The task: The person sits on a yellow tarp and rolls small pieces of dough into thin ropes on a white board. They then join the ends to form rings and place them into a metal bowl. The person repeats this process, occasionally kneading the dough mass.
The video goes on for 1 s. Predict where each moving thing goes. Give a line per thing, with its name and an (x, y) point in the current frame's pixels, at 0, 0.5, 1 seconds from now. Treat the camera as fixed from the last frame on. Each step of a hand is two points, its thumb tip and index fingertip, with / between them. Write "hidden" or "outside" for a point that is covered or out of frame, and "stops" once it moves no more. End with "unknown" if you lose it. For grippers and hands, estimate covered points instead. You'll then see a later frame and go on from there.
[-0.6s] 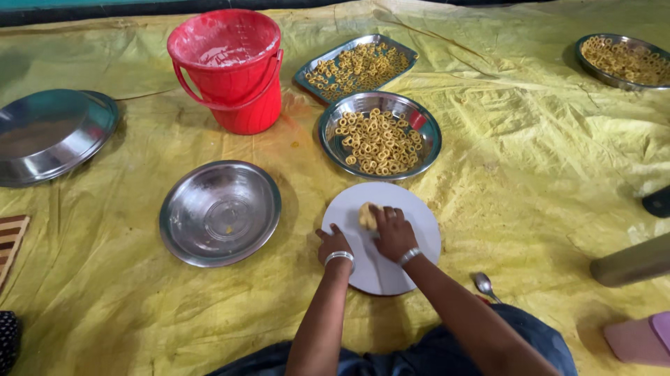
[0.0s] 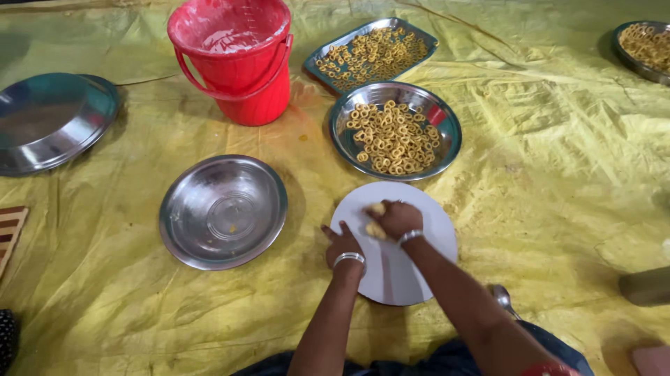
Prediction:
yellow dough lump: (375, 220) (380, 257) (371, 269)
left hand: (346, 237)/(330, 218) (343, 245)/(338, 218) (344, 255)/(332, 221)
right hand: (362, 212)/(381, 210) (381, 277)/(389, 246) (380, 278)/(374, 258)

